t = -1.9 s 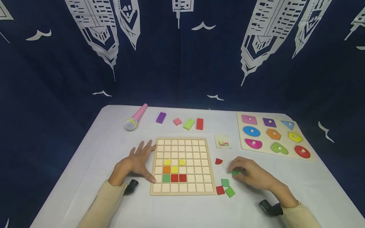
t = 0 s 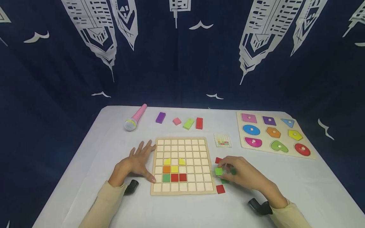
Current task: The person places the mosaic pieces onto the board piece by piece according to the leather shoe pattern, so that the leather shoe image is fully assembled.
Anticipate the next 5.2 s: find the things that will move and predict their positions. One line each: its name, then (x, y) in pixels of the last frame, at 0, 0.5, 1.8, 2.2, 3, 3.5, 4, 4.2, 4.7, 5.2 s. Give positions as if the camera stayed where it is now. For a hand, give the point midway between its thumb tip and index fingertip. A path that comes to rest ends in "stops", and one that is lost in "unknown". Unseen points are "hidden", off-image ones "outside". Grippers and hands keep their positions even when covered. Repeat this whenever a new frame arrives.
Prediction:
lime green square tile: (219, 171) (194, 175) stops
green square tile: (234, 172) (234, 172) (234, 172) (234, 172) (234, 172) (234, 171) (224, 170) (213, 171) (200, 177) (200, 175)
right hand: (223, 174) (199, 175) (196, 180) (213, 175) (238, 172) (237, 173) (227, 173) (217, 175) (204, 179) (205, 179)

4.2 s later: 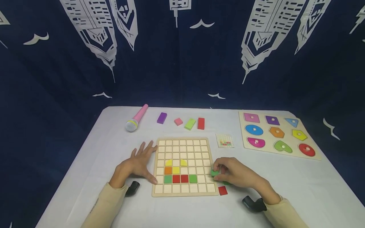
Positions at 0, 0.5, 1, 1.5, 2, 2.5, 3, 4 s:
green square tile: (215, 173) (201, 179) stops
green square tile: (227, 183) (227, 183) (227, 183) (227, 183) (227, 183) (227, 183) (227, 183) (206, 167)
right hand: (219, 177) (206, 181) (206, 181) (220, 165) (224, 163) (226, 181) (230, 189) (208, 170)

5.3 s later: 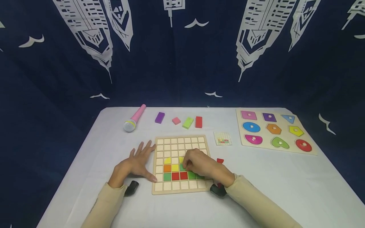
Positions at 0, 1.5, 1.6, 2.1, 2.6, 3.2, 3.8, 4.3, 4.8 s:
red square tile: (221, 186) (223, 184) (222, 181) (197, 171) (191, 166) stops
red quarter-circle tile: (220, 161) (220, 161) (220, 161) hidden hidden hidden (217, 159) (202, 160) (198, 166)
right hand: (189, 169) (225, 186) (224, 183) (201, 173) (195, 168) (215, 161) (221, 160) (208, 159) (203, 165)

